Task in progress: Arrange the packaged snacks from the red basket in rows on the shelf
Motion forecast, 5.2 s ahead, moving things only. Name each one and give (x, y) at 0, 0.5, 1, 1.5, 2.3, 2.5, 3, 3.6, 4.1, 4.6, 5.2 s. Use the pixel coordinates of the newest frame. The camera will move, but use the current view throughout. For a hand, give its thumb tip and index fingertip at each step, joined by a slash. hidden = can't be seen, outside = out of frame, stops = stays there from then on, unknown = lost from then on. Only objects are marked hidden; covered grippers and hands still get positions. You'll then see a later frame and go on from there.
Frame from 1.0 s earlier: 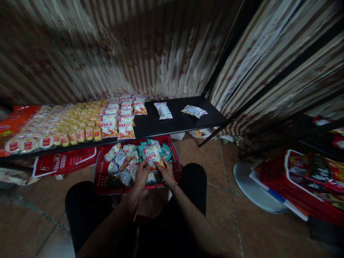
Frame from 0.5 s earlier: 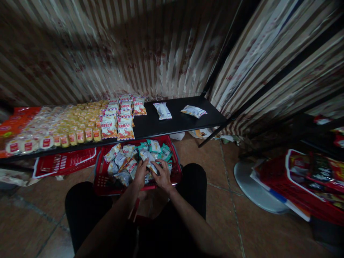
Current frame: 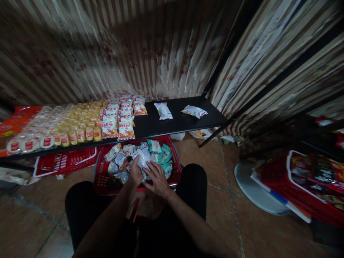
white snack packet with striped edges: (143, 158) (143, 162) (143, 164) (145, 163) (155, 157) (154, 157) (152, 156) (153, 150) (152, 137) (150, 127) (147, 118)
right hand: (144, 183)/(143, 169) (152, 173)/(151, 163) (150, 173)/(149, 164) (149, 174)/(149, 162) (159, 164)/(158, 158) (159, 164)/(157, 159) (156, 164)/(156, 157) (157, 155)/(156, 153) (157, 143)/(155, 141) (155, 132)/(154, 131) (152, 123)/(151, 122)

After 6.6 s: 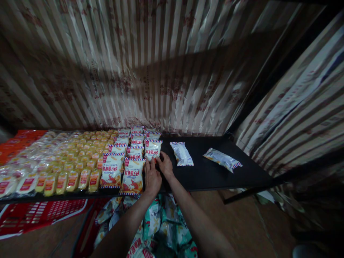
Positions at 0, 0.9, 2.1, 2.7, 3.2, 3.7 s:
white snack packet with striped edges: (133, 176) (133, 176) (132, 171) (141, 168) (152, 163) (154, 161)
left hand: (156, 172)/(154, 159) (157, 178)/(156, 164) (132, 187)/(129, 175) (140, 186)/(139, 172) (151, 181)/(149, 166) (153, 181)/(152, 166)
right hand: (157, 158)/(158, 152) (159, 163)/(162, 155) (139, 180)/(140, 170) (147, 176)/(148, 166) (158, 170)/(158, 161) (160, 169)/(161, 160)

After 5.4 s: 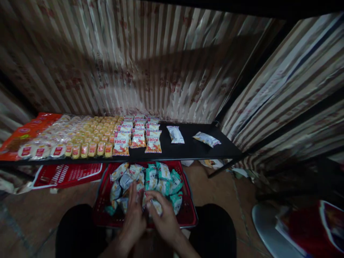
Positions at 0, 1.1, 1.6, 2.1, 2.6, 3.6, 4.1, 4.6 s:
white snack packet with striped edges: (154, 206) (154, 190) (155, 191) (155, 188) (155, 190) (160, 190) (164, 196) (160, 194)
left hand: (146, 204)/(145, 191) (141, 195)/(139, 186) (147, 189)/(146, 187) (148, 195)/(145, 193) (147, 199)/(144, 193) (148, 204)/(148, 188) (152, 210)/(153, 202) (152, 207)/(149, 200)
right hand: (151, 211)/(148, 199) (161, 188)/(161, 185) (164, 186)/(162, 185) (164, 189)/(166, 191) (166, 190)/(169, 192) (168, 185)/(169, 185) (169, 184)/(168, 180) (165, 177)/(163, 174)

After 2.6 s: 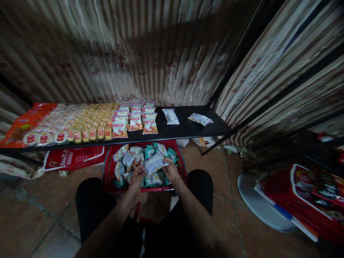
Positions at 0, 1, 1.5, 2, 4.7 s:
white snack packet with striped edges: (154, 164) (158, 163) (162, 167) (158, 167) (148, 158)
left hand: (147, 171)/(144, 168) (148, 175)/(147, 163) (152, 178)/(152, 172) (151, 176)/(149, 172) (144, 169)/(143, 167)
right hand: (163, 163)/(166, 164) (164, 159)/(165, 159) (165, 158)/(165, 155) (162, 154)/(160, 151) (152, 160)/(150, 159)

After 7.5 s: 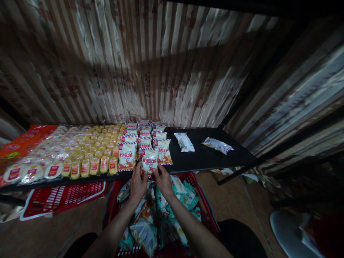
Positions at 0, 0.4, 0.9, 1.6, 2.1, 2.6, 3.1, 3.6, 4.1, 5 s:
white snack packet with striped edges: (150, 161) (149, 159) (147, 156) (148, 154) (147, 153) (147, 154) (147, 154) (146, 153) (146, 157) (146, 157)
left hand: (145, 171)/(142, 161) (144, 172)/(143, 161) (143, 172)/(143, 160) (144, 170)/(144, 159) (145, 171)/(144, 160) (144, 173)/(145, 160) (144, 174)/(145, 161) (144, 174)/(145, 160) (148, 178)/(151, 166) (136, 216)/(133, 207)
right hand: (154, 168)/(153, 164) (154, 166)/(153, 161) (152, 162)/(153, 158) (154, 161)/(155, 157) (152, 161)/(154, 155) (150, 163)/(152, 153) (148, 163)/(149, 152) (147, 163)/(148, 153) (152, 171)/(152, 159) (191, 213)/(184, 199)

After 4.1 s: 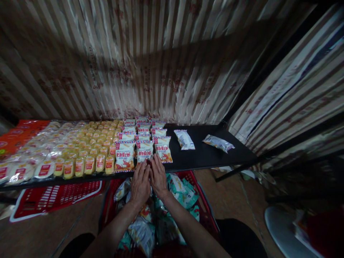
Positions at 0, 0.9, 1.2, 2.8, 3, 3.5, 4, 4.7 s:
left hand: (146, 178)/(150, 165) (133, 215)/(131, 206) (145, 218)/(142, 206) (152, 215)/(149, 201) (152, 215)/(150, 203) (155, 212)/(158, 197) (160, 209)/(167, 196) (149, 179)/(154, 171)
right hand: (150, 170)/(151, 158) (190, 212)/(182, 197) (201, 215)/(196, 202) (205, 200)/(206, 208) (208, 201)/(204, 205) (198, 189)/(201, 197) unknown

